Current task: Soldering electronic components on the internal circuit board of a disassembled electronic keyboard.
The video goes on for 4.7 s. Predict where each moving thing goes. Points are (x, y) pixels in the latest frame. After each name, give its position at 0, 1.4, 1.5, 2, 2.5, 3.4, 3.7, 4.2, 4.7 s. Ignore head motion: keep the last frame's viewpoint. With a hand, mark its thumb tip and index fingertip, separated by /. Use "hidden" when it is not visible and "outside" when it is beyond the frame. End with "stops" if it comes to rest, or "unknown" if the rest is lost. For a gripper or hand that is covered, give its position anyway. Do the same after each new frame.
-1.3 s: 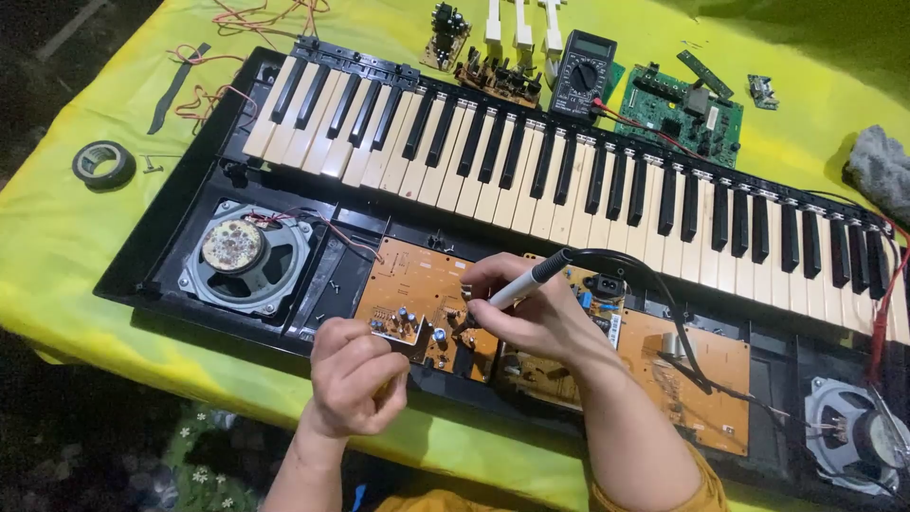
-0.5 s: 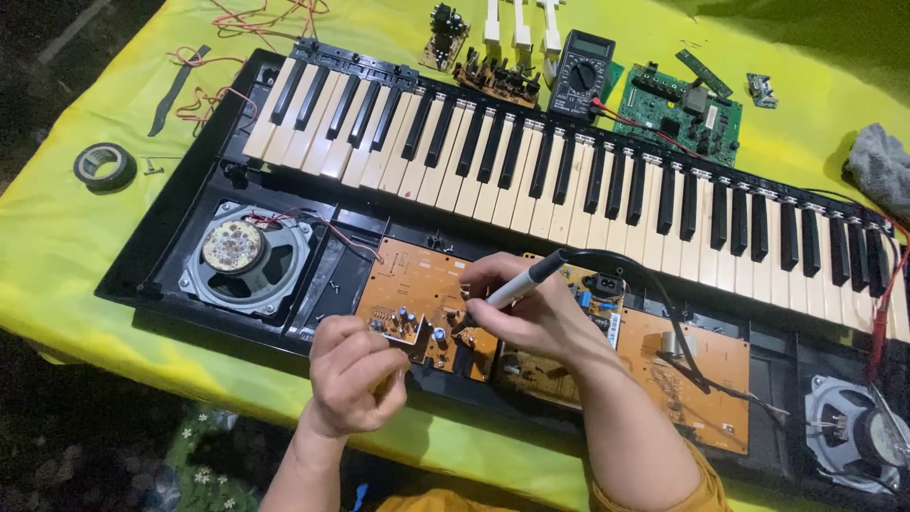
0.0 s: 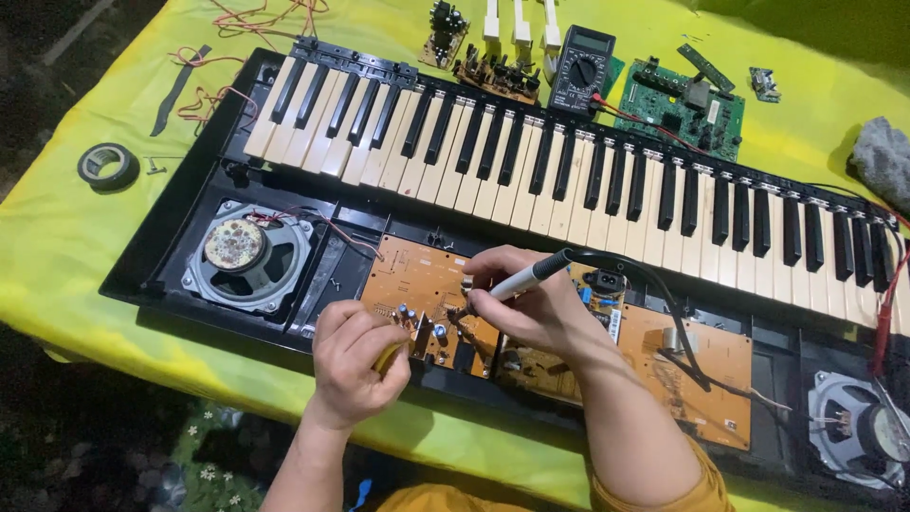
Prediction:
white and black soldering iron: (510, 286) (506, 290) (504, 291) (509, 299) (506, 306) (511, 299) (533, 292) (552, 285) (528, 293)
left hand: (402, 343)/(402, 335) (392, 340)/(397, 337) (393, 340)/(397, 335) (395, 337)/(399, 334) (395, 337)/(397, 332) (396, 339)/(398, 335) (391, 337)/(395, 335) (381, 349)/(381, 344) (387, 348)/(391, 343)
right hand: (470, 294)/(462, 279) (465, 301)/(456, 283) (465, 302)/(456, 284) (465, 304)/(459, 288) (459, 310)/(455, 296) (471, 298)/(455, 291) (483, 290)/(477, 275) (501, 278)/(496, 263) (477, 293)/(468, 286)

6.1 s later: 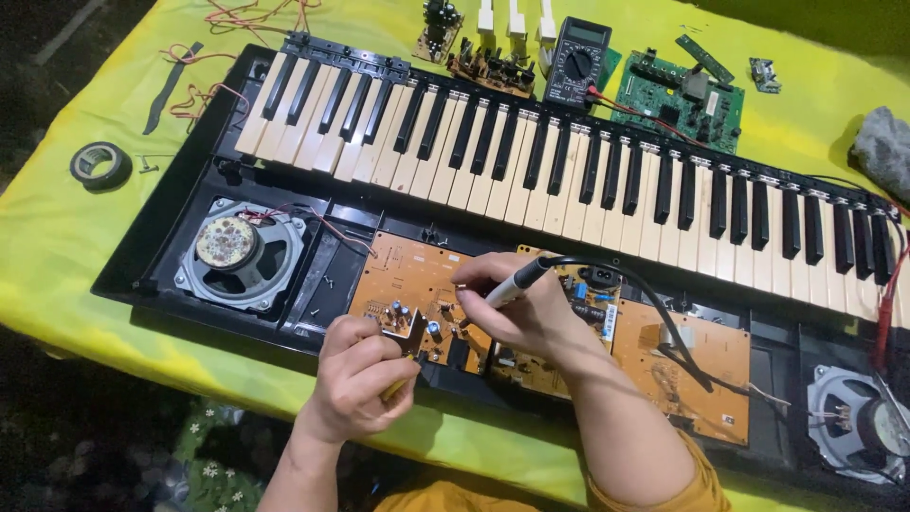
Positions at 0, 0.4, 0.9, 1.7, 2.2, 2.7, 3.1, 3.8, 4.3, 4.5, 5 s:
white and black soldering iron: (505, 293) (502, 294) (505, 292) (506, 287) (515, 296) (506, 298) (497, 301) (492, 301) stops
yellow solder wire spool: (395, 384) (418, 362) (389, 380) (396, 367) (385, 363) (378, 360) (368, 358) (371, 370) (359, 365) stops
left hand: (408, 366)/(412, 367) (418, 362)/(425, 372) (402, 364)/(408, 361) (408, 350)/(416, 352) (398, 351)/(404, 348) (393, 349)/(397, 347) (386, 351)/(384, 346) (381, 359)/(388, 356) (369, 353)/(372, 348) stops
right hand: (456, 292)/(449, 286) (456, 292)/(449, 287) (457, 293)/(448, 285) (461, 288)/(453, 279) (466, 297)/(455, 290) (457, 302)/(447, 292) (451, 305)/(434, 298) (443, 310)/(435, 301) stops

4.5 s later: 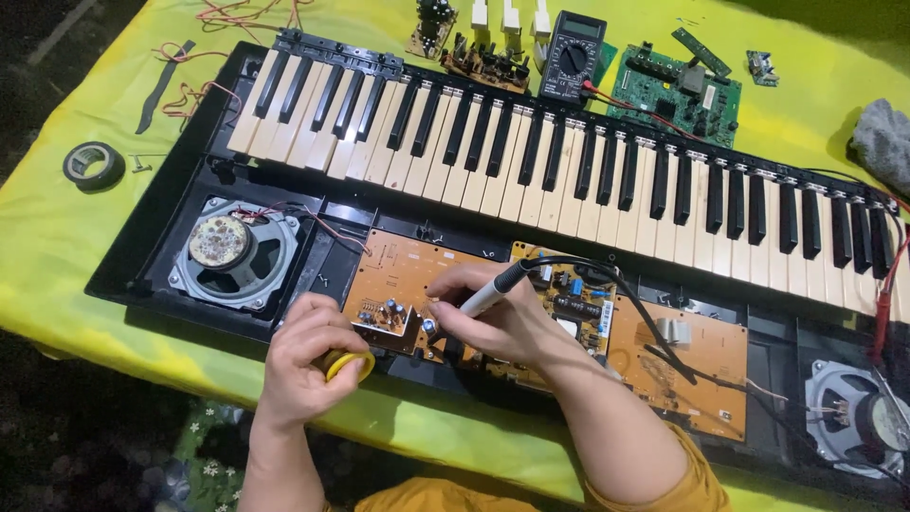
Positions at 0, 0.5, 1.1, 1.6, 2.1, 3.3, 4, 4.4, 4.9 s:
white and black soldering iron: (481, 299) (479, 300) (478, 299) (479, 298) (464, 317) (548, 311) stops
left hand: (357, 356)/(364, 349) (355, 353)/(362, 347) (353, 354)/(360, 347) (353, 351)/(357, 344) (368, 352)/(368, 345) (424, 377)/(434, 385) (438, 388)/(447, 396) (440, 386)/(447, 396) (443, 380)/(448, 392)
right hand: (430, 309)/(426, 301) (429, 312)/(423, 303) (426, 311)/(422, 303) (426, 311)/(423, 301) (415, 337)/(407, 318) (488, 311)/(506, 324) stops

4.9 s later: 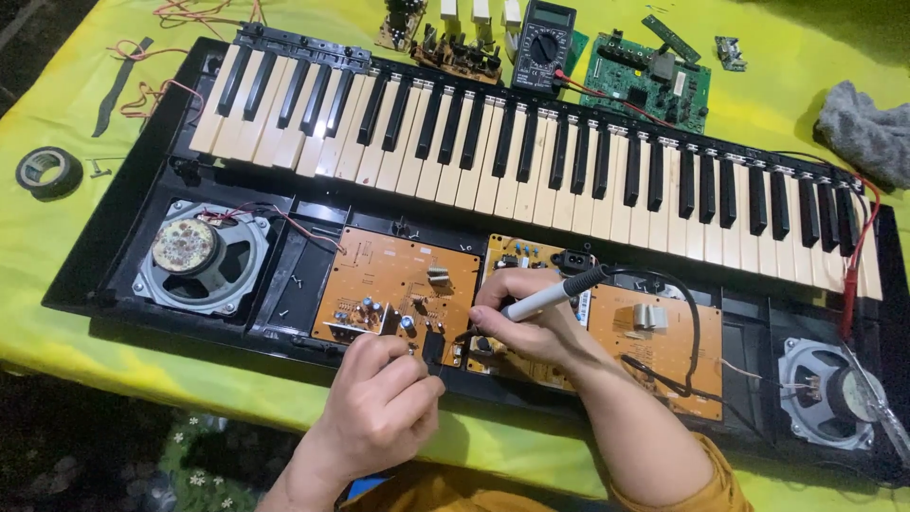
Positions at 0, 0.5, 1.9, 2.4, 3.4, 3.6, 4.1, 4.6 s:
white and black soldering iron: (530, 304) (539, 298) (689, 241) (654, 238) (624, 252) (624, 253) (629, 247) (656, 244)
left hand: (422, 378)/(428, 390) (416, 383)/(419, 380) (444, 285)/(447, 281) (481, 228)/(493, 226) (481, 220)/(488, 215) (481, 220)/(488, 215) (478, 216)/(487, 212) (482, 213)/(490, 208)
right hand: (467, 310)/(490, 321) (475, 299)/(490, 313) (595, 229)/(607, 239) (585, 213)/(591, 233) (566, 225)/(572, 235) (566, 225)/(570, 236) (568, 219)/(572, 230) (592, 212)/(595, 226)

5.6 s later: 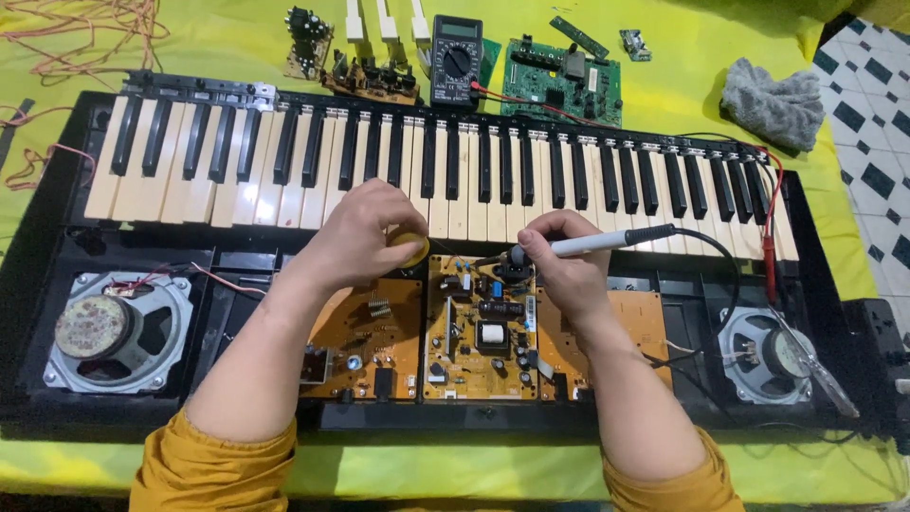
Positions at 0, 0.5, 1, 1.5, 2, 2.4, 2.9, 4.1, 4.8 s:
white and black soldering iron: (577, 245) (579, 245) (572, 247) (572, 248) (580, 245) (584, 243) (590, 242) (575, 245) (555, 298)
yellow solder wire spool: (408, 247) (406, 251) (409, 254) (408, 255) (407, 251) (415, 252) (414, 256) (412, 254) (429, 291)
left hand: (423, 243)/(426, 236) (421, 244)/(425, 239) (420, 245)/(425, 240) (419, 248)/(427, 242) (421, 242)/(427, 237) (428, 244)/(434, 239) (428, 248)/(432, 241) (423, 249)/(429, 243) (433, 278)/(442, 285)
right hand: (517, 225)/(522, 234) (515, 225)/(519, 234) (505, 232)/(511, 239) (508, 229)/(515, 237) (518, 227)/(523, 234) (526, 223)/(531, 230) (528, 223)/(536, 232) (515, 230)/(521, 237) (495, 279)/(498, 284)

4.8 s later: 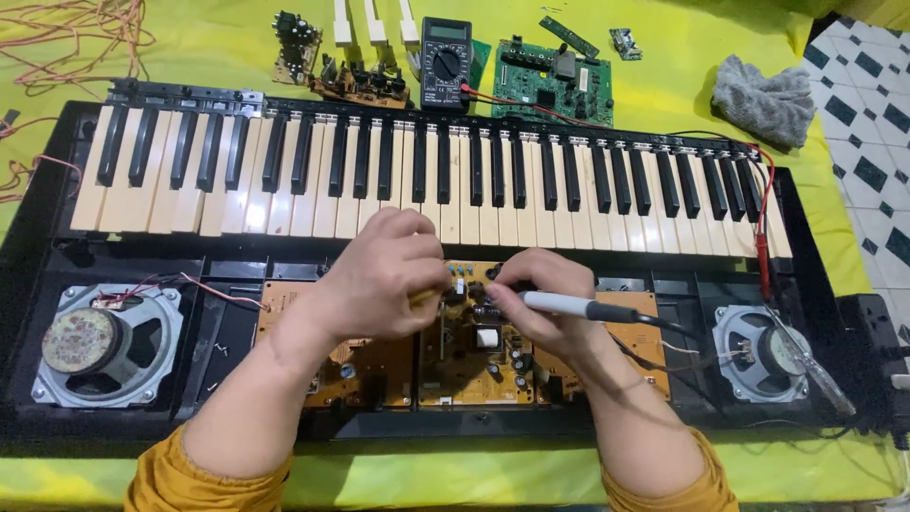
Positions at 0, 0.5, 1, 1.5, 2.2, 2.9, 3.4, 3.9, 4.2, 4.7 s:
white and black soldering iron: (549, 303) (535, 306) (565, 291) (573, 268) (568, 244) (542, 229) (539, 222) (567, 267) (540, 307) (520, 309)
yellow solder wire spool: (422, 297) (421, 297) (420, 297) (412, 276) (407, 262) (392, 253) (395, 258) (389, 262) (412, 290) (416, 295)
left hand: (426, 284)/(435, 291) (432, 300)/(442, 300) (419, 288)/(435, 290) (421, 275)/(428, 269) (414, 263)/(424, 258) (394, 251)/(405, 248) (399, 251)/(409, 246) (395, 259)/(407, 261) (419, 287)/(425, 285) (420, 290)/(426, 290)
right hand: (488, 284)/(491, 290) (480, 288)/(482, 297) (501, 273)/(503, 282) (509, 249)/(515, 256) (502, 237)/(512, 235) (496, 251)/(511, 208) (501, 230)/(513, 199) (507, 267)/(517, 247) (479, 303)/(485, 292) (467, 306)/(465, 292)

